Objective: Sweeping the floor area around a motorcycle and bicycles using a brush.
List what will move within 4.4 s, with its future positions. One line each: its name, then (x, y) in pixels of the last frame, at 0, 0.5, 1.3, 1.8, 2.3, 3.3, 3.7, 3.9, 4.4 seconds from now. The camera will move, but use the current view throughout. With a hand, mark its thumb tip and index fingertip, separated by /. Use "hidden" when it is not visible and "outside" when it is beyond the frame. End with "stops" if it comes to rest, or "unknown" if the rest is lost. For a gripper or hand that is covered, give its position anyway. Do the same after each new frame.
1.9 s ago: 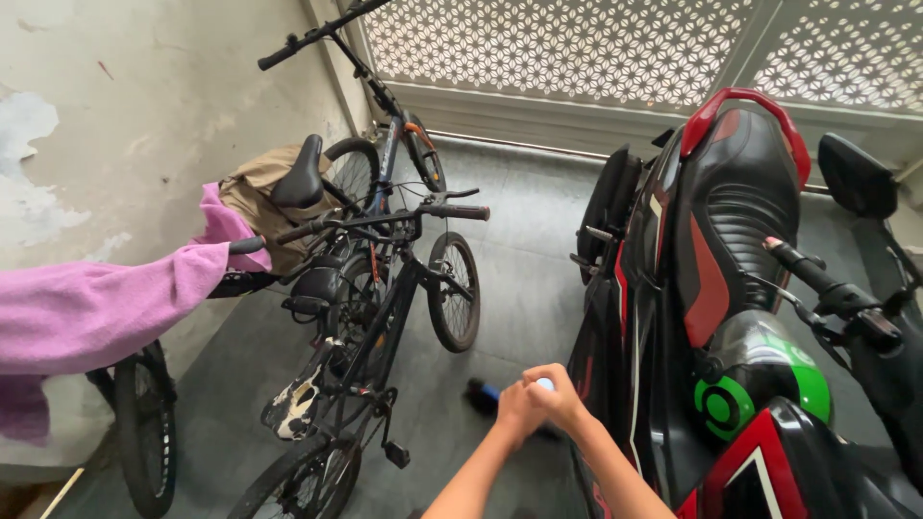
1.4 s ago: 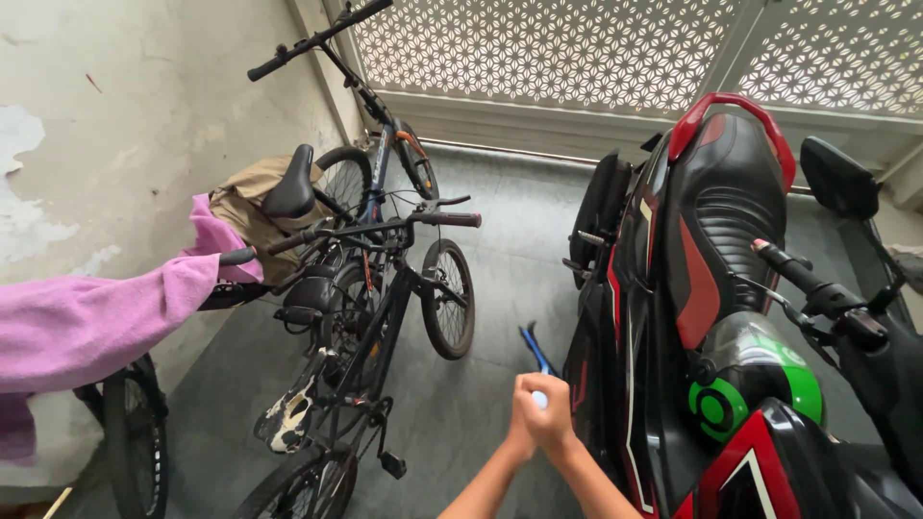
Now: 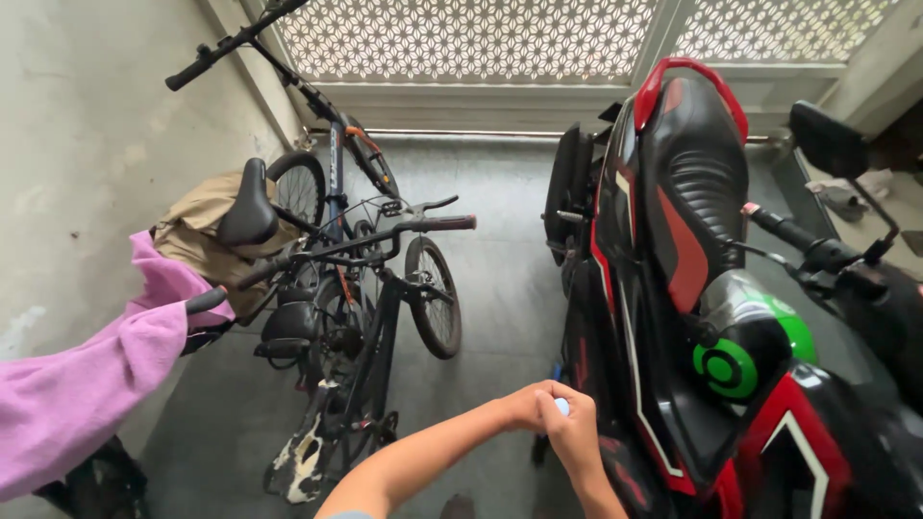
blue broom with black bristles: (554, 405) (483, 369) (524, 433) (484, 370) (542, 451) (537, 447) (514, 379) (477, 357) (515, 455)
left hand: (569, 428)/(573, 421) (526, 424)/(525, 414) (543, 444)/(550, 433) (545, 434)/(543, 423) (546, 443)/(551, 444) (528, 439)/(531, 427) (519, 438)/(522, 421) (524, 420)/(524, 416) (538, 446)/(535, 430)
right hand: (540, 393)/(539, 405) (519, 415)/(516, 424) (518, 410)/(515, 426) (547, 426)/(541, 442) (504, 417)/(504, 438) (503, 405)/(502, 427) (515, 410)/(510, 430) (519, 425)/(520, 440) (515, 402)/(514, 423)

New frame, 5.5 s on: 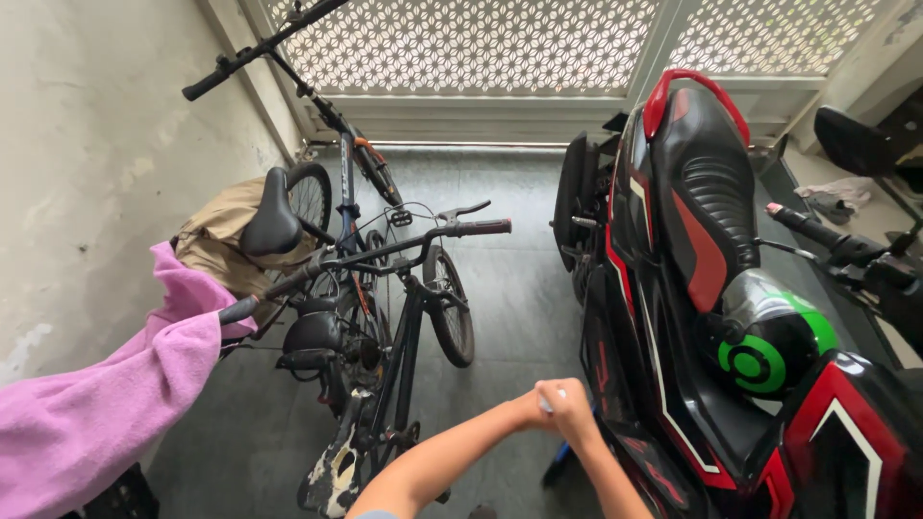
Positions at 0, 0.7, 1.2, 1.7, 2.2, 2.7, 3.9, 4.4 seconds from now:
blue broom with black bristles: (561, 447) (515, 356) (551, 452) (521, 356) (558, 452) (522, 356) (525, 355) (554, 464)
left hand: (574, 419)/(580, 405) (575, 406)/(567, 398) (589, 434)/(593, 418) (583, 413)/(576, 402) (598, 429)/(599, 411) (565, 415)/(567, 408) (586, 408)/(580, 400) (604, 427)/(599, 413)
right hand: (540, 385)/(546, 406) (577, 397)/(577, 417) (568, 394)/(567, 419) (594, 398)/(589, 419) (579, 380)/(574, 403) (573, 408)/(567, 425) (604, 397)/(596, 418) (592, 384)/(583, 413)

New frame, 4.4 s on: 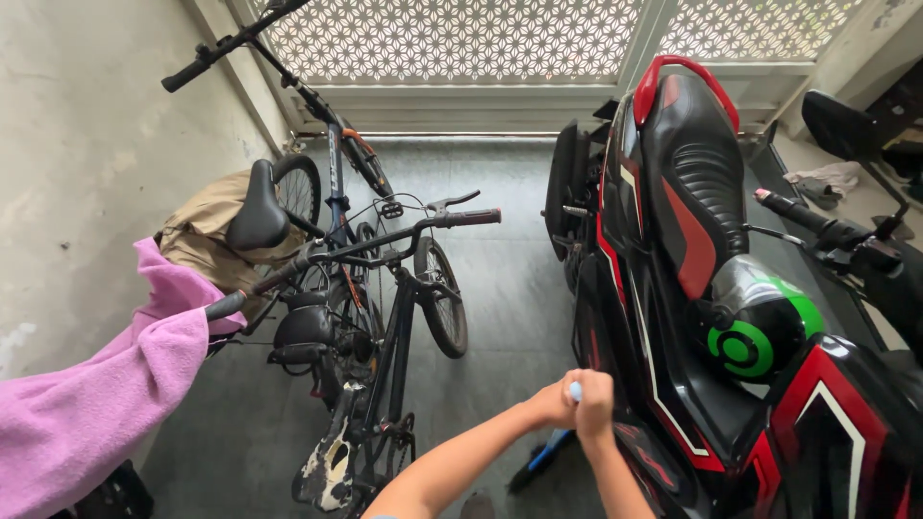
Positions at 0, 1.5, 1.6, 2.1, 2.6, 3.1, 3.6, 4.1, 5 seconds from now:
blue broom with black bristles: (545, 450) (539, 354) (533, 336) (565, 397) (517, 345) (575, 383) (515, 362) (566, 376) (562, 350)
left hand: (594, 413)/(589, 399) (557, 379)/(559, 374) (560, 377)/(559, 369) (571, 402)/(583, 397) (539, 387)/(544, 380) (564, 413)/(573, 400) (545, 396)/(552, 386) (559, 406)/(558, 398) (558, 383)/(560, 380)
right hand: (582, 370)/(573, 399) (560, 371)/(560, 391) (571, 376)/(569, 395) (578, 361)/(577, 388) (566, 388)/(562, 405) (554, 391)/(555, 410) (576, 396)/(570, 416) (528, 395)/(533, 406) (534, 388)/(535, 391)

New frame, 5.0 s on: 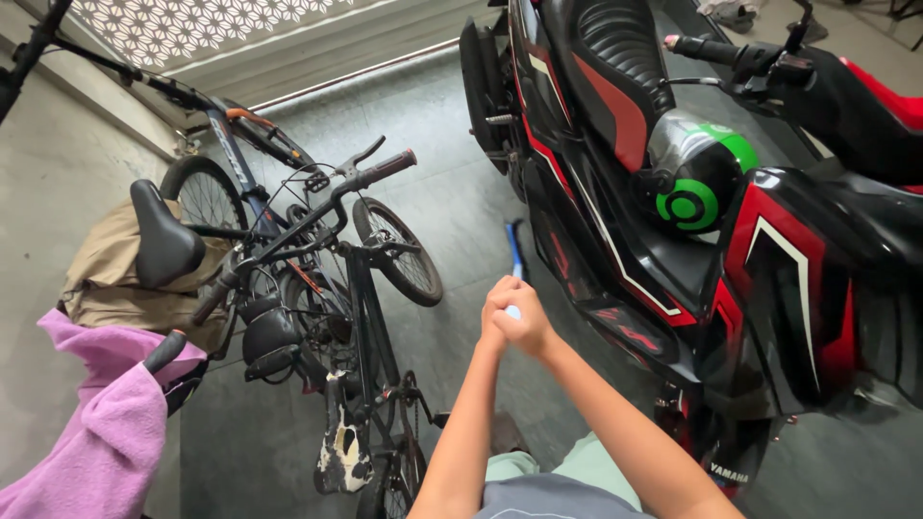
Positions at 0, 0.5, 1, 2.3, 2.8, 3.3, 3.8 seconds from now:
blue broom with black bristles: (516, 267) (489, 285) (527, 255) (538, 302) (474, 272) (526, 304) (468, 282)
left hand: (524, 298)/(525, 295) (499, 304)/(497, 301) (537, 277)/(535, 271) (527, 306)/(524, 298) (513, 289)/(508, 282) (515, 312)/(516, 306) (514, 300)/(511, 292)
right hand: (497, 316)/(500, 317) (480, 326)/(476, 330) (521, 283)/(526, 297) (487, 325)/(496, 337) (516, 311)/(520, 325) (478, 331)/(482, 339) (517, 314)/(519, 328)

